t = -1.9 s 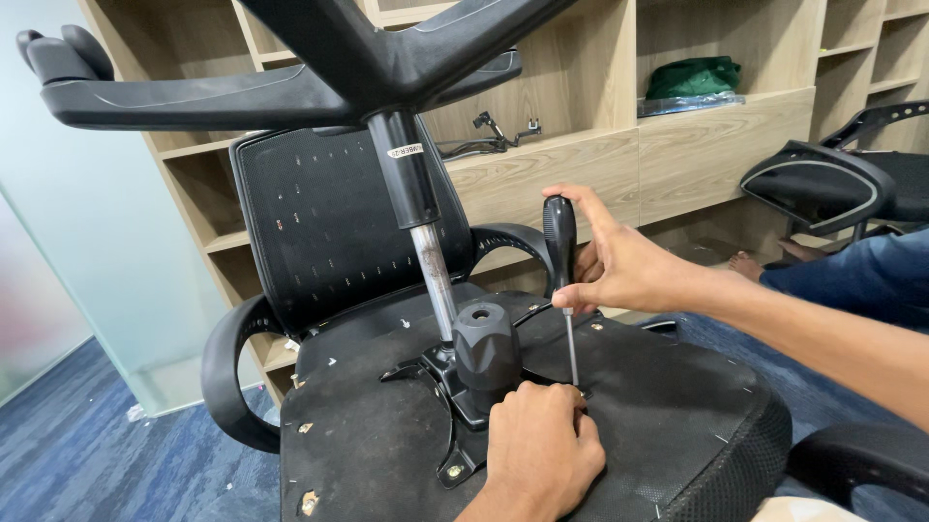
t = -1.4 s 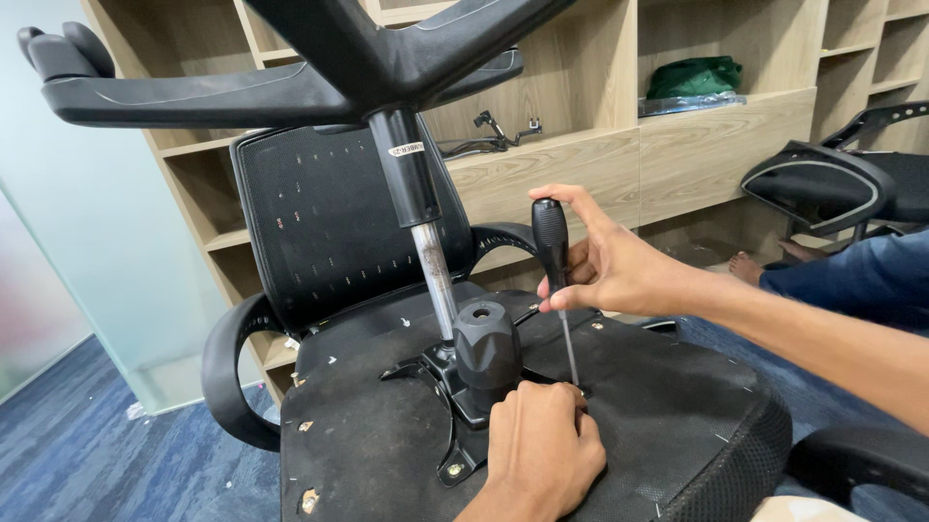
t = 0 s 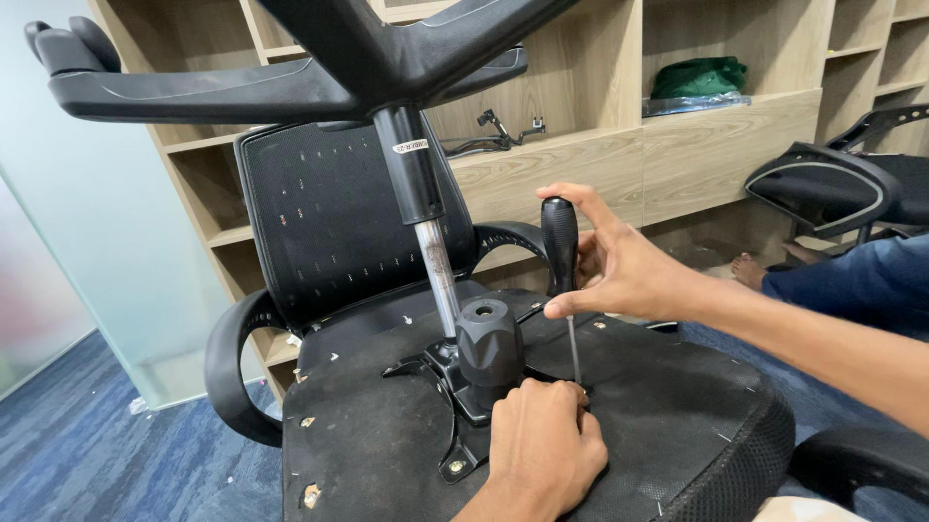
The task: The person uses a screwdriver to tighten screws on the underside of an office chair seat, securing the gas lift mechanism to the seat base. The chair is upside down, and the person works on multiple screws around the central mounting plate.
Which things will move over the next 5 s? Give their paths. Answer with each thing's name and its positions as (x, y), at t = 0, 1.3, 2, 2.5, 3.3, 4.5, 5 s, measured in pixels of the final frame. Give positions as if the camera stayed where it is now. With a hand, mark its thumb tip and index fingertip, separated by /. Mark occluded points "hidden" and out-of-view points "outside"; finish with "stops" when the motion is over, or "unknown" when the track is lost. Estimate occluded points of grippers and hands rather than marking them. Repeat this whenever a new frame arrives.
right hand: (558, 314)/(544, 199) (556, 302)/(532, 189) (549, 310)/(535, 187) (549, 313)/(531, 191) (552, 303)/(540, 183) (554, 305)/(540, 190) (549, 280)/(540, 187)

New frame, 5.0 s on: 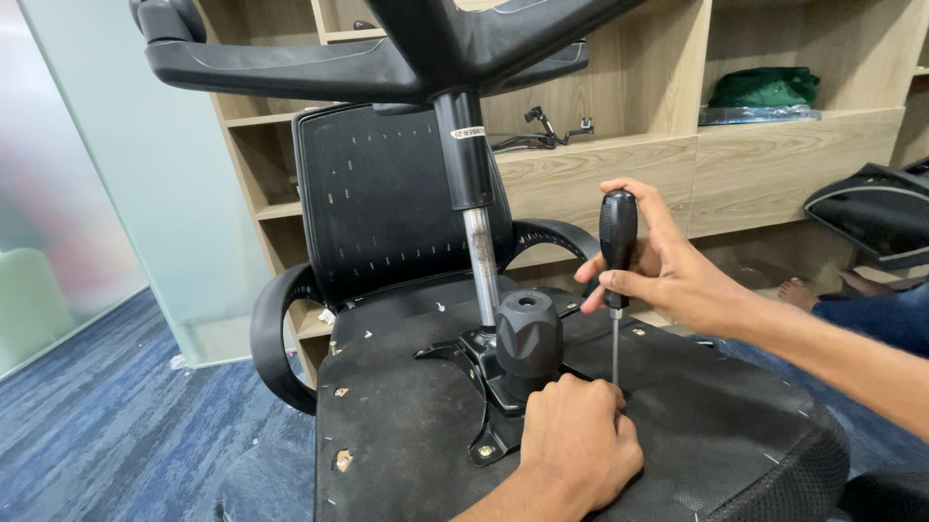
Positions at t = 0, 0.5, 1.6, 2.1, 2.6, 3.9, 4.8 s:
right hand: (599, 280)/(598, 187) (596, 296)/(611, 190) (604, 308)/(602, 194) (616, 304)/(598, 193) (604, 314)/(599, 192) stops

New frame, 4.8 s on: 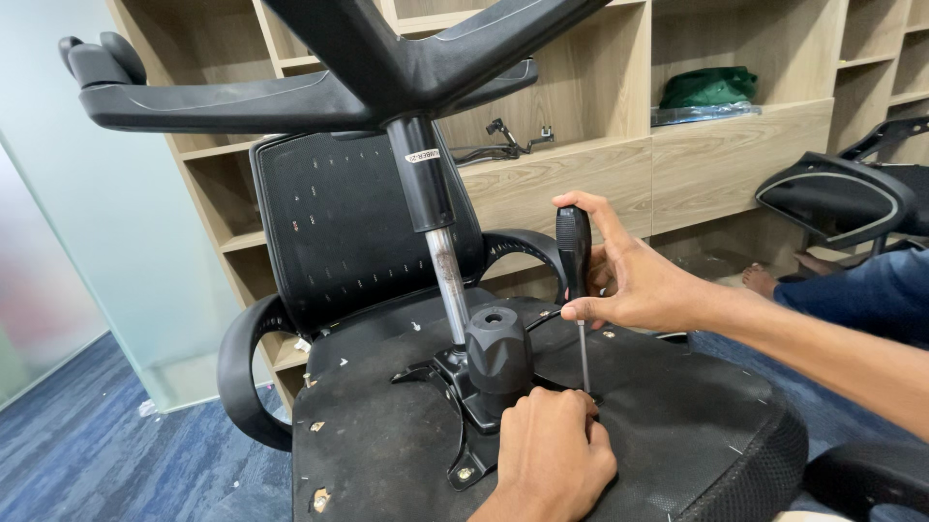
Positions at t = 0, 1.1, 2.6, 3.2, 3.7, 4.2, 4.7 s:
left hand: (594, 430)/(588, 424) (592, 428)/(588, 425) (598, 428)/(587, 435) (592, 428)/(583, 425) (596, 425)/(586, 426) (596, 429)/(586, 428) (591, 422)/(584, 403)
right hand: (563, 316)/(555, 198) (554, 312)/(557, 192) (563, 316)/(549, 193) (564, 287)/(560, 200) (563, 285)/(562, 199) (555, 290)/(561, 202) (566, 319)/(547, 203)

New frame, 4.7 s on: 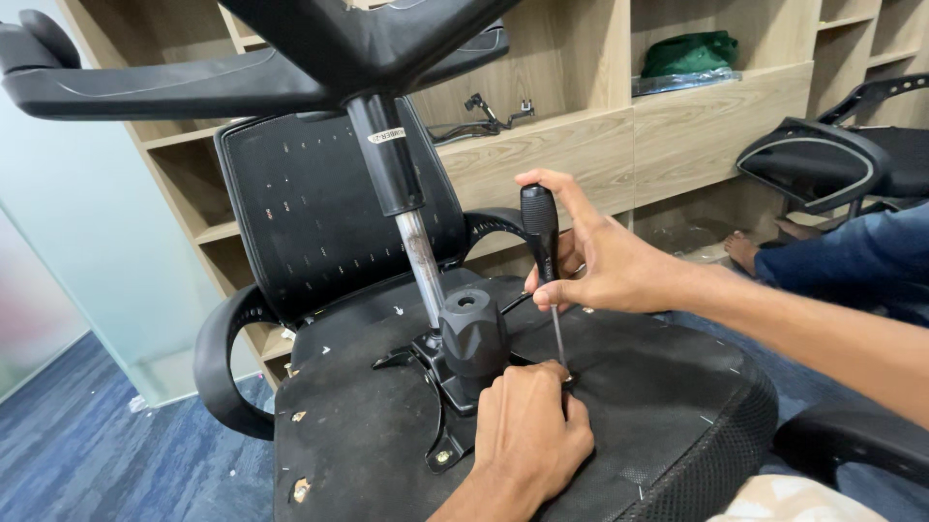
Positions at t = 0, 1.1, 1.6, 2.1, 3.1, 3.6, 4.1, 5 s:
left hand: (569, 400)/(563, 382) (570, 399)/(560, 403) (570, 400)/(564, 394) (571, 403)/(558, 406) stops
right hand: (541, 299)/(520, 181) (529, 303)/(522, 179) (547, 276)/(535, 167) (544, 286)/(535, 171) (549, 287)/(518, 186) (539, 293)/(521, 177) (537, 294)/(501, 180) (528, 295)/(514, 183)

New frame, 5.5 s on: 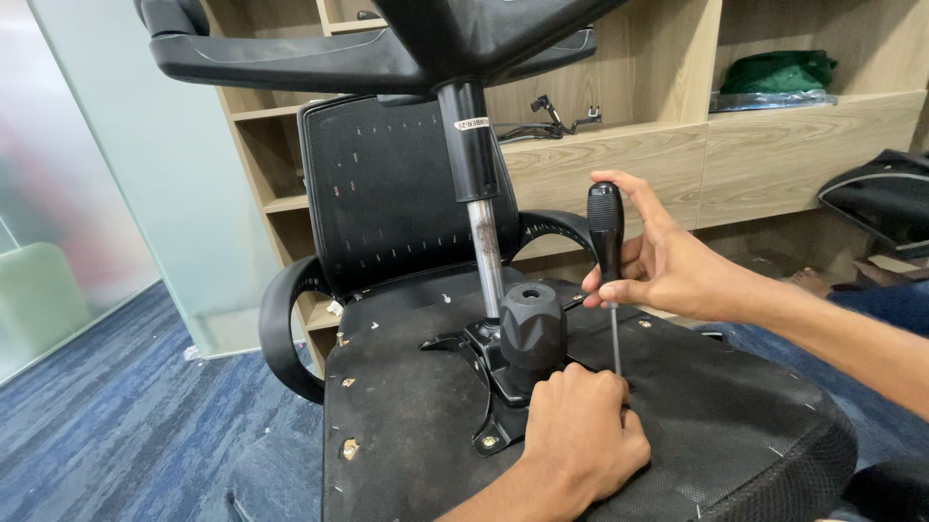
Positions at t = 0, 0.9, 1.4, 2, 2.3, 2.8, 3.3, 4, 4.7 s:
black-handled screwdriver: (608, 249) (611, 250) (597, 257) (582, 260) (593, 253) (585, 260) (597, 256) (617, 251) (616, 254)
left hand: (623, 419)/(612, 418) (619, 415)/(616, 400) (627, 348)/(617, 349) (611, 349)/(609, 360) (622, 361)/(613, 351) (610, 354)/(608, 360) (622, 353)/(618, 358) (625, 386)/(615, 374) (624, 425)/(621, 414)
right hand: (602, 295)/(585, 175) (601, 292)/(599, 179) (586, 301)/(572, 181) (658, 238)/(634, 122) (657, 223)/(638, 111) (660, 210)/(647, 100) (666, 197)/(660, 92) (617, 260)/(607, 175) (602, 292)/(597, 179)

